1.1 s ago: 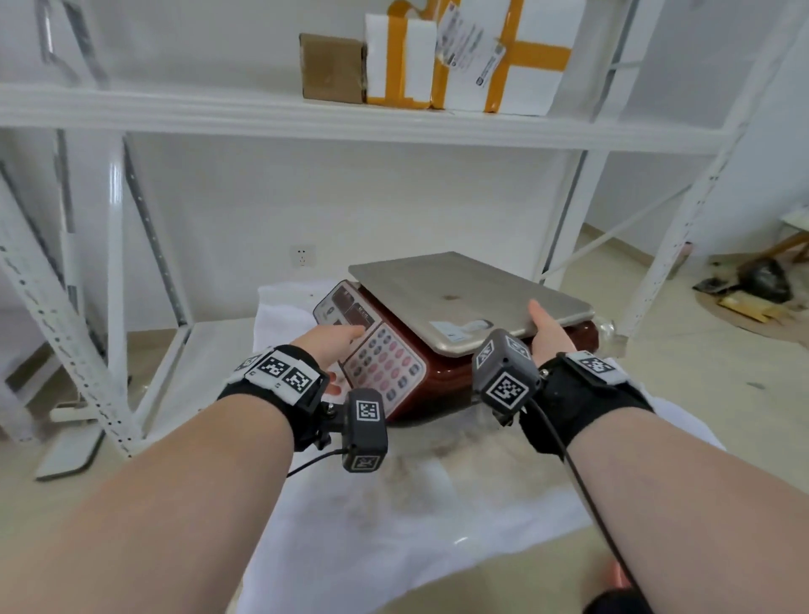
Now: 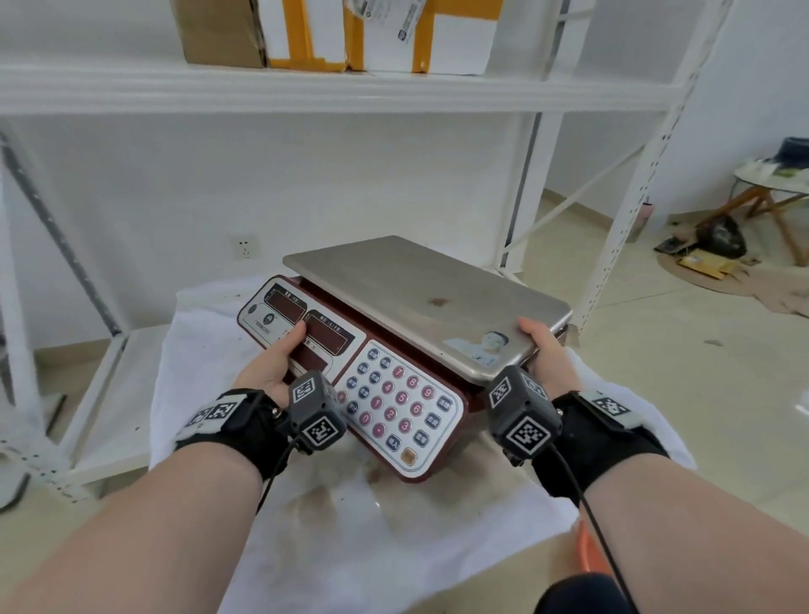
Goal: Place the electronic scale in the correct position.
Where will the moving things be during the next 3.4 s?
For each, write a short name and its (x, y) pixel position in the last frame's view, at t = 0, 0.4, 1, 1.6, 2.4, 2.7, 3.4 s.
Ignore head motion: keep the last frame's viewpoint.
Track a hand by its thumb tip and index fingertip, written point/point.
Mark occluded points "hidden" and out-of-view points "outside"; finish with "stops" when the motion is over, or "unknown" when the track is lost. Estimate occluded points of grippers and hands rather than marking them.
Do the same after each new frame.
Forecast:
red electronic scale with steel tray: (407, 335) (368, 331) (336, 364) (368, 367) (381, 353) (376, 343) (360, 345)
left hand: (316, 323)/(329, 332) (272, 333)/(287, 339) (257, 384)/(275, 391) (191, 396)/(229, 428) (234, 331)/(272, 365) (226, 337)/(263, 366) (217, 352)/(251, 381)
right hand: (509, 316)/(493, 325) (477, 294)/(459, 310) (473, 321)/(436, 358) (480, 341)/(464, 355) (490, 316)/(483, 330) (481, 297)/(471, 310) (477, 282)/(465, 313)

